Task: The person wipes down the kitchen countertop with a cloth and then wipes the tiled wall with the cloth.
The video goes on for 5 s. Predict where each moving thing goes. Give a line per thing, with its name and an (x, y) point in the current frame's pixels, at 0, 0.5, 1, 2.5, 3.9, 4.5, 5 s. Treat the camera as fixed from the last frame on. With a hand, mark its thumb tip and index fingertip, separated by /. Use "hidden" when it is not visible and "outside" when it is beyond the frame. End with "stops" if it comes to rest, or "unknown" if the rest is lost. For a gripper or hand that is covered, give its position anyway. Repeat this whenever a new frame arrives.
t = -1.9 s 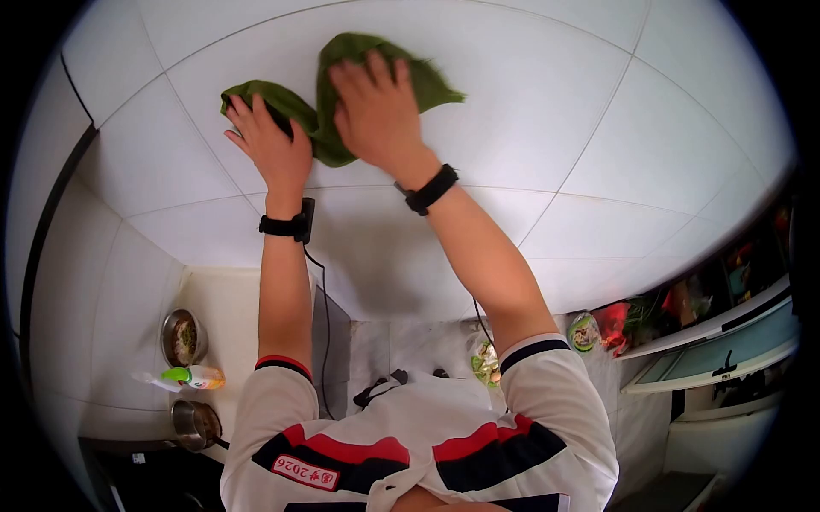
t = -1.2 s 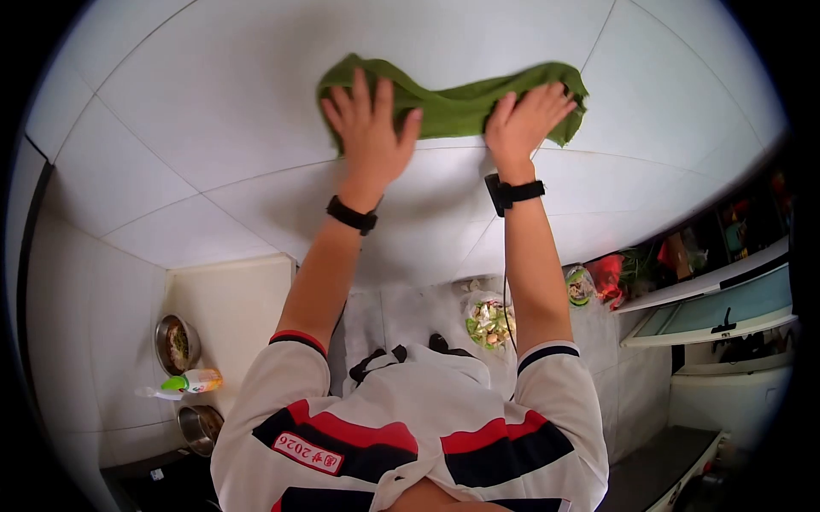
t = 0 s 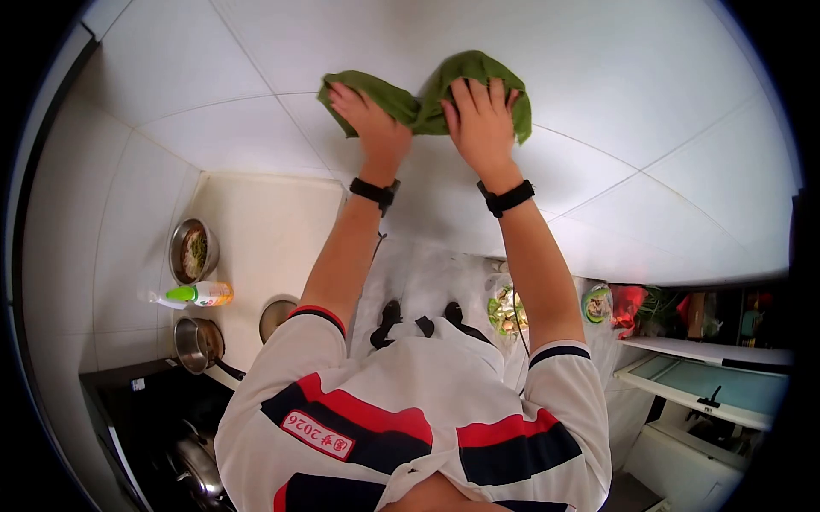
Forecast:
green cloth: (428, 105) (582, 152) (456, 116) (585, 155) (517, 119) (528, 133) (607, 184)
left hand: (397, 105)/(357, 76) (569, 161)/(567, 127) (421, 129)/(407, 93) (561, 145)/(563, 108) (456, 113)/(433, 75) (482, 127)/(451, 91) (601, 189)/(606, 158)
right hand: (445, 103)/(452, 79) (604, 161)/(632, 151) (468, 123)/(481, 86) (609, 160)/(638, 156) (533, 115)/(566, 92) (556, 127)/(584, 114) (622, 193)/(648, 196)

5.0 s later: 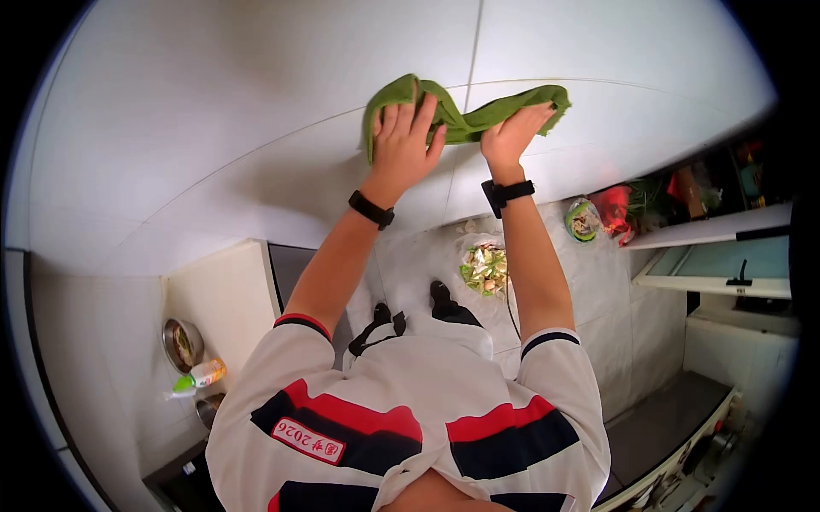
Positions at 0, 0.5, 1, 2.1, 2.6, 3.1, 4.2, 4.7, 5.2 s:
green cloth: (461, 118) (282, 162) (216, 199) (267, 186) (270, 189) (265, 192) (282, 189) (346, 132) (494, 118)
left hand: (446, 131)/(429, 95) (260, 172)/(217, 166) (208, 206)/(179, 211) (256, 205)/(229, 192) (254, 202)/(230, 185) (245, 199)/(219, 185) (266, 205)/(242, 186) (320, 154)/(280, 131) (465, 134)/(456, 98)
right hand: (496, 114)/(534, 100) (293, 149)/(305, 119) (214, 198)/(204, 178) (275, 174)/(278, 135) (281, 181)/(273, 148) (281, 186)/(270, 153) (293, 185)/(283, 155) (366, 103)/(384, 68) (528, 112)/(560, 101)

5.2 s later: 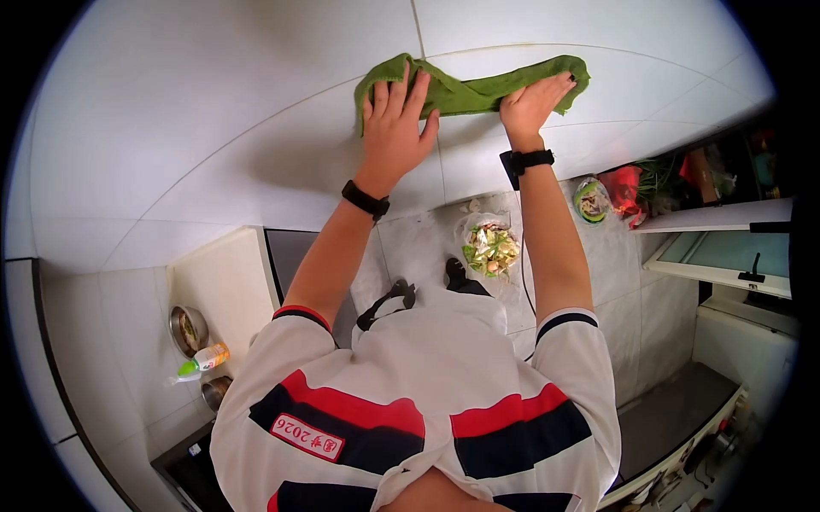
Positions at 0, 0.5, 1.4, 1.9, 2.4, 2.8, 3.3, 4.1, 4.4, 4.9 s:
green cloth: (471, 93) (438, 71) (472, 75) (538, 84) (545, 86) (536, 89) (462, 74) (460, 64) (521, 76) (537, 87)
left hand: (436, 112)/(422, 75) (414, 84)/(382, 44) (422, 80)/(394, 36) (515, 93)/(527, 55) (501, 98)/(514, 58) (493, 100)/(505, 60) (404, 97)/(385, 58) (399, 105)/(370, 69) (477, 95)/(472, 55) (493, 92)/(498, 53)
right hand: (513, 85)/(549, 72) (451, 60)/(474, 26) (499, 54)/(551, 33) (566, 81)/(599, 86) (579, 81)/(605, 87) (572, 86)/(602, 93) (505, 51)/(552, 44) (487, 42)/(533, 10) (564, 67)/(605, 67) (564, 68)/(604, 70)

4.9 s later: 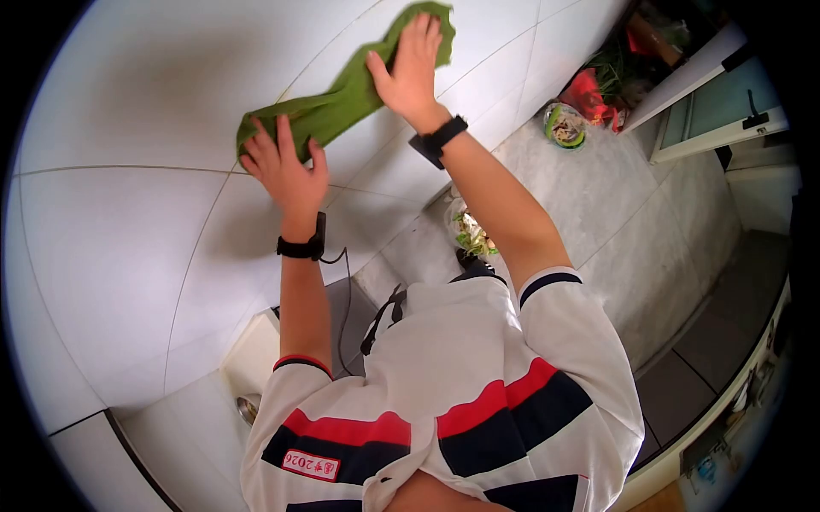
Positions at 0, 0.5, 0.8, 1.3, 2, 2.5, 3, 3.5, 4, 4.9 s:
green cloth: (346, 101) (354, 109) (319, 111) (239, 192) (283, 212) (225, 224) (263, 236) (220, 245) (253, 179) (213, 274)
left hand: (312, 139)/(282, 112) (322, 136)/(299, 103) (289, 161)/(252, 141) (230, 238)/(191, 245) (269, 224)/(239, 204) (213, 258)/(173, 259) (243, 256)/(214, 240) (203, 263)/(161, 272) (242, 192)/(208, 166) (219, 295)/(185, 297)
right hand: (366, 58)/(411, 21) (398, 86)/(439, 60) (348, 64)/(391, 24) (240, 176)/(243, 124) (311, 209)/(342, 181) (242, 173)/(258, 127) (293, 225)/(319, 197) (239, 214)/(241, 174) (275, 167)/(275, 124) (218, 271)/(194, 268)

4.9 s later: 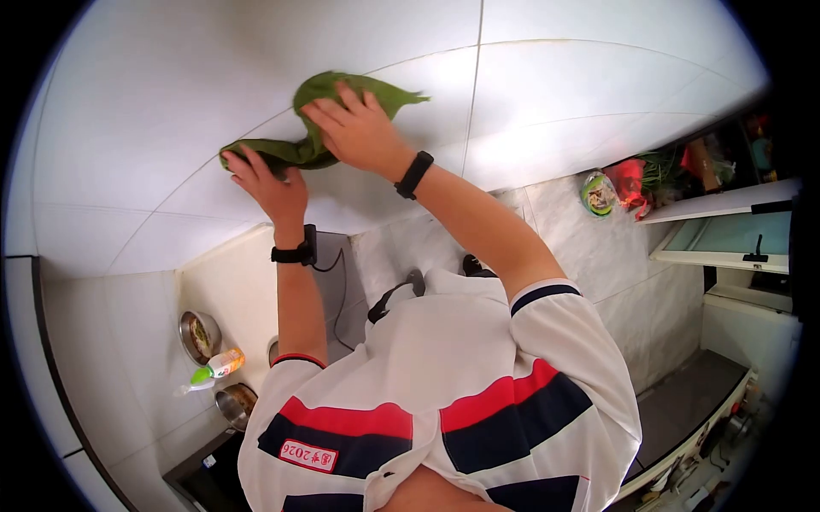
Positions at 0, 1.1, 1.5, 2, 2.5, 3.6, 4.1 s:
green cloth: (311, 132) (425, 120) (339, 163) (377, 97) (421, 132) (311, 109) (293, 94)
left hand: (287, 165)/(246, 141) (392, 128)/(386, 94) (302, 173)/(281, 147) (322, 144)/(271, 126) (386, 132)/(385, 103) (263, 148)/(217, 136) (261, 111)/(226, 109)
right hand: (326, 131)/(306, 107) (459, 122)/(492, 118) (371, 170)/(402, 150) (410, 72)/(452, 33) (445, 132)/(475, 106) (343, 68)/(362, 25) (339, 57)/(376, 8)

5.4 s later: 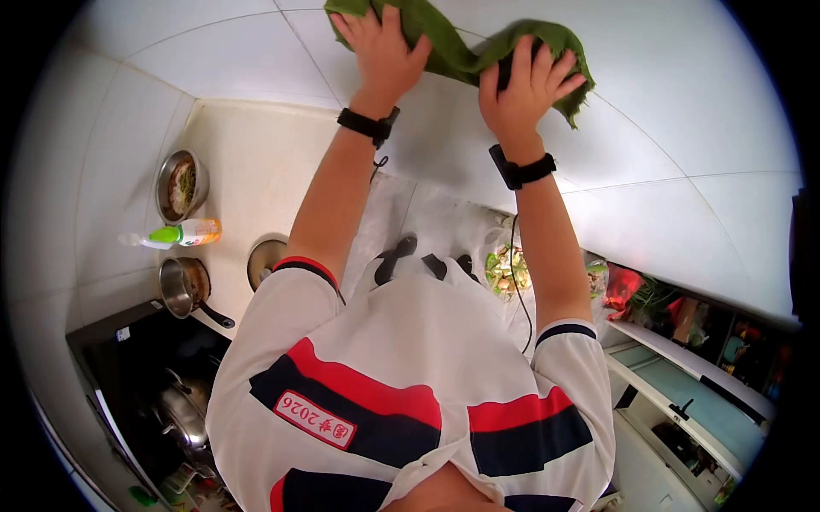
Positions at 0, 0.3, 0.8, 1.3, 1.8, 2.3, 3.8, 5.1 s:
green cloth: (464, 59) (437, 74) (534, 129) (545, 130) (496, 119) (545, 105) (603, 159) (597, 175)
left hand: (423, 36)/(391, 5) (389, 71)/(350, 59) (500, 141)/(467, 130) (501, 122)/(475, 96) (464, 141)/(440, 116) (512, 111)/(497, 85) (579, 158)/(585, 139) (550, 169)/(552, 160)
right hand: (491, 64)/(513, 35) (454, 77)/(452, 50) (556, 134)/(560, 115) (579, 133)/(610, 124) (517, 121)/(529, 97) (577, 97)/(599, 83) (622, 157)/(647, 154) (611, 182)/(623, 174)

